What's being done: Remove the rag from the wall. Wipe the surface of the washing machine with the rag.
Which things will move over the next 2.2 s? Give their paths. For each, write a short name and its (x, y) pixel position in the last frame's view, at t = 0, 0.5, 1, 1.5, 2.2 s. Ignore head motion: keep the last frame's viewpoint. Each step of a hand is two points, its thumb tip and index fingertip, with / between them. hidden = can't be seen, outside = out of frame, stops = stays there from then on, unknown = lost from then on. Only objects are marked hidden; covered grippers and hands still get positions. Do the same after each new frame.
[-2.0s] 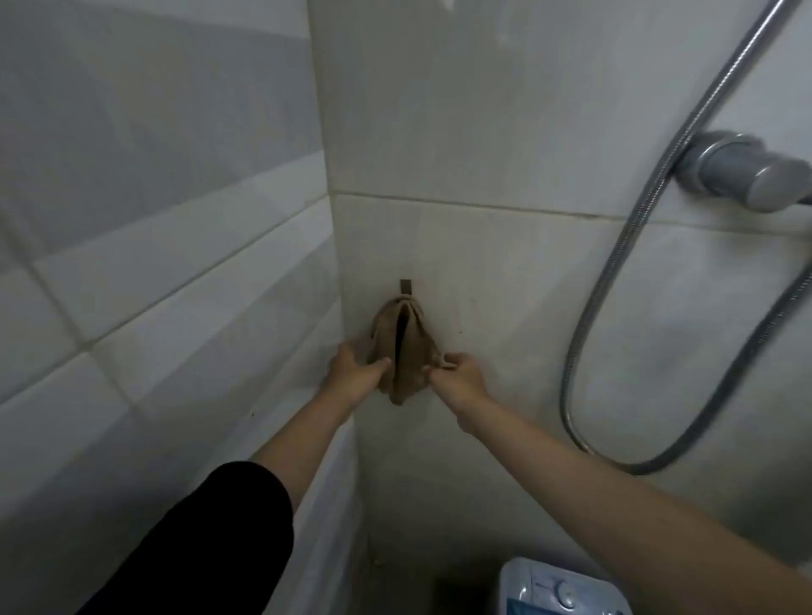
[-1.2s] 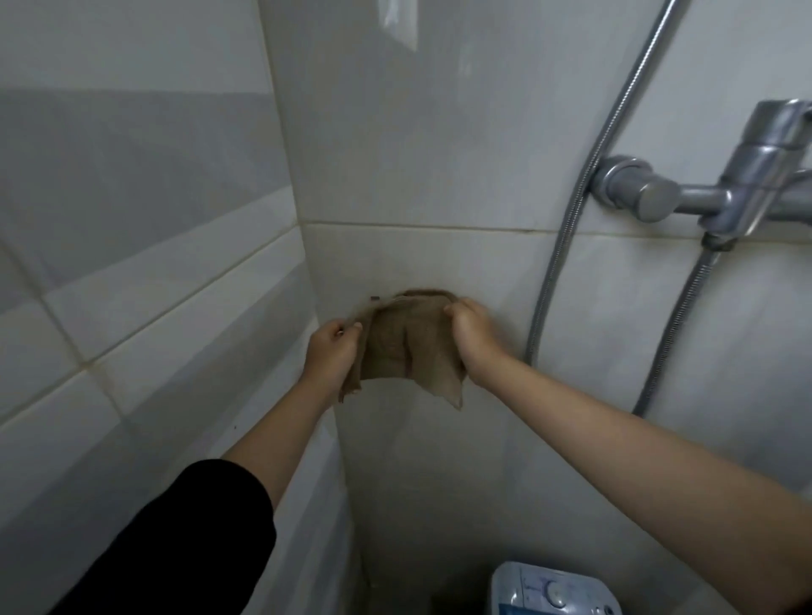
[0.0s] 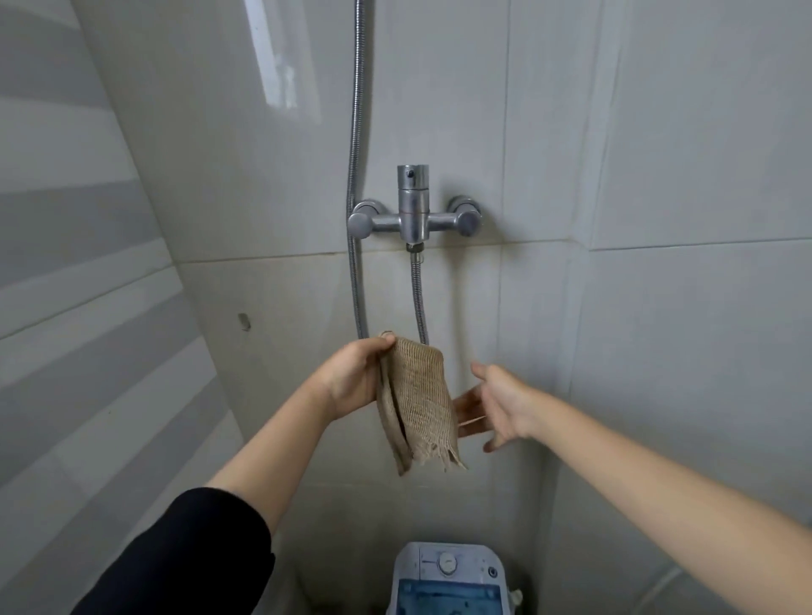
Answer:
brown woven rag: (419, 403) (420, 378) (418, 357) (425, 383) (418, 421)
left hand: (398, 342)/(409, 351) (393, 347)/(388, 350) (387, 319)/(357, 326) (412, 344)/(411, 338) (412, 438)/(408, 429)
right hand: (472, 368)/(448, 412) (452, 347)/(463, 329) (439, 313)/(447, 325) (438, 317)/(421, 342) (436, 388)/(421, 389)

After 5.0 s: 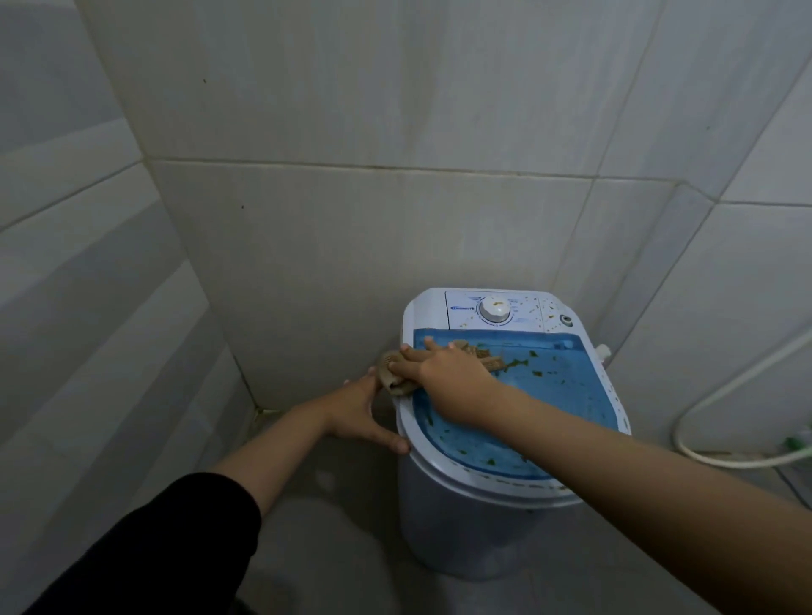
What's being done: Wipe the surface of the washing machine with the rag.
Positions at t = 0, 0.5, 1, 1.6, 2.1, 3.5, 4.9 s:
brown woven rag: (398, 375) (410, 442) (482, 496) (569, 359) (546, 305) (610, 409) (510, 540)
left hand: (412, 451)/(404, 368) (398, 438)/(397, 348) (420, 459)/(406, 350) (453, 462)/(413, 336) (444, 474)/(420, 343) (445, 476)/(417, 346) (454, 486)/(417, 348)
right hand: (429, 379)/(390, 353) (437, 444)/(393, 416) (517, 484)/(454, 472) (619, 362)/(554, 347) (575, 313)/(534, 279) (622, 434)/(596, 392) (504, 485)/(477, 458)

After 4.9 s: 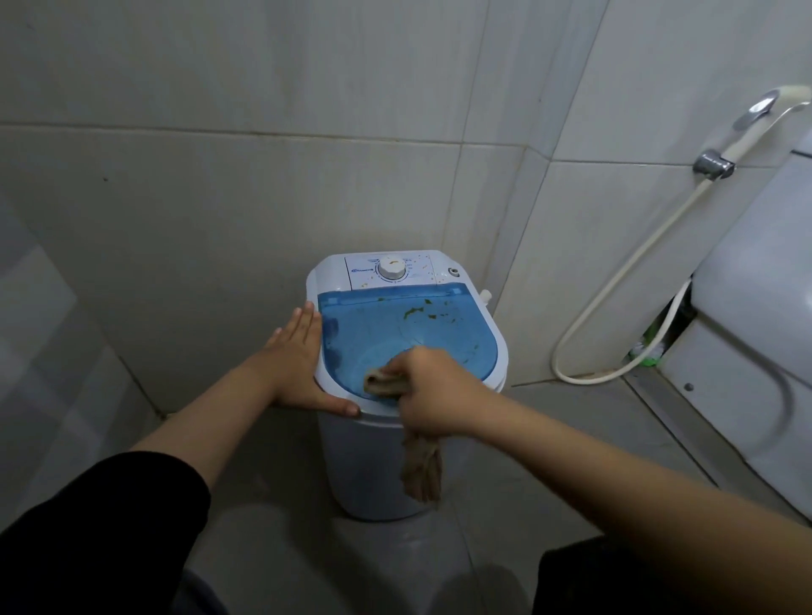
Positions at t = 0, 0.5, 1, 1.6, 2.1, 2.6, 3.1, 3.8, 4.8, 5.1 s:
brown woven rag: (416, 444) (356, 251) (357, 289) (384, 238) (379, 263) (361, 282) (391, 287) (392, 267) (403, 254) (414, 260)
right hand: (406, 400)/(383, 386) (371, 258)/(355, 246) (387, 290)/(349, 277) (413, 238)/(374, 229) (393, 258)/(367, 259) (380, 275)/(346, 278) (406, 275)/(380, 289) (416, 266)/(383, 241) (427, 262)/(393, 241) (437, 269)/(401, 243)

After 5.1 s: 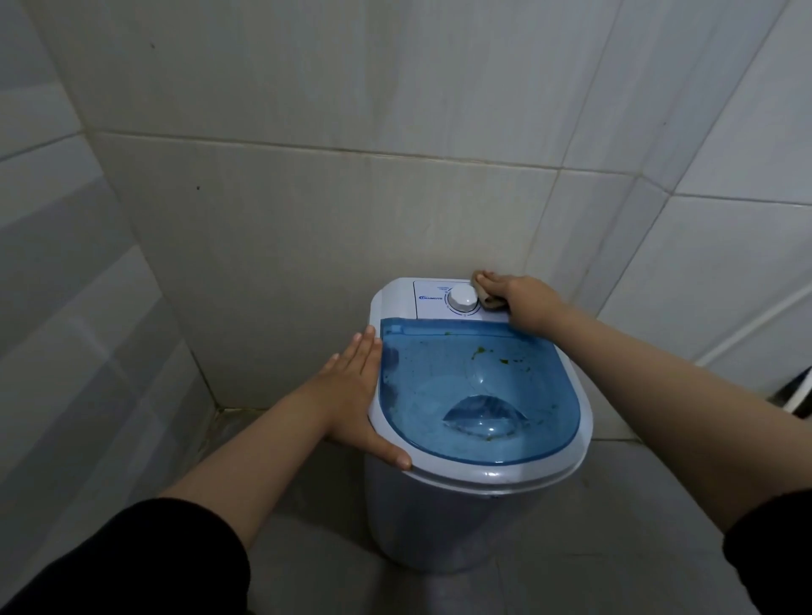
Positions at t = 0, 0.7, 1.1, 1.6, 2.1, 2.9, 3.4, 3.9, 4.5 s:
brown woven rag: (488, 293) (519, 333) (536, 371) (536, 431) (547, 365) (495, 388) (461, 322) (446, 349) (472, 409)
right hand: (514, 306)/(476, 273) (552, 355)/(504, 313) (567, 397)/(519, 345) (565, 463)/(531, 393) (549, 338)/(536, 340) (529, 410)/(485, 372) (498, 326)/(445, 314) (482, 357)/(431, 331) (514, 402)/(450, 398)

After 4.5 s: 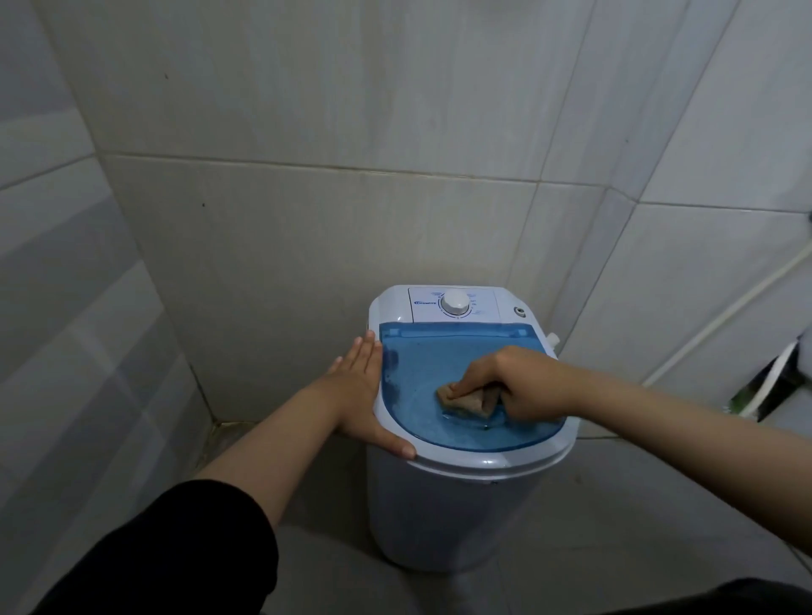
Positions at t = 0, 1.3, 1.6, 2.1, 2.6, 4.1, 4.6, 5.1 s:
brown woven rag: (469, 401) (427, 432) (456, 442) (418, 352) (411, 406) (476, 411) (502, 405) (554, 346)
left hand: (414, 451)/(382, 334) (415, 452)/(381, 333) (413, 451)/(382, 334) (413, 451)/(381, 335) (411, 450)/(379, 334) (430, 436)/(391, 337) (430, 430)/(390, 336) (434, 421)/(390, 331)
right hand: (507, 392)/(449, 392) (452, 422)/(398, 410) (483, 429)/(426, 425) (453, 351)/(407, 348) (433, 398)/(391, 391) (489, 403)/(454, 402) (511, 396)/(506, 411) (555, 332)/(531, 338)

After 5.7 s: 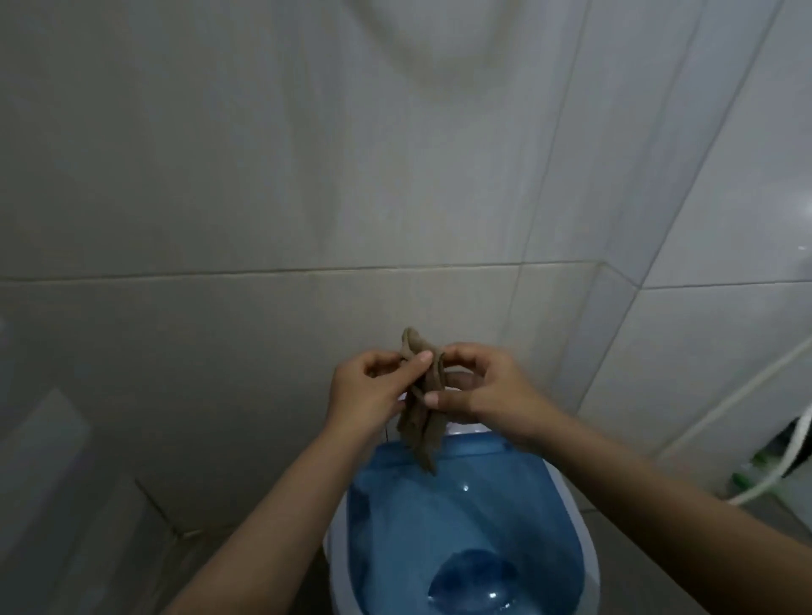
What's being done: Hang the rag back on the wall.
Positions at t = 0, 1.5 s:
brown woven rag: (422, 399) outside
left hand: (428, 354)/(418, 362) outside
right hand: (424, 400)/(421, 370) outside

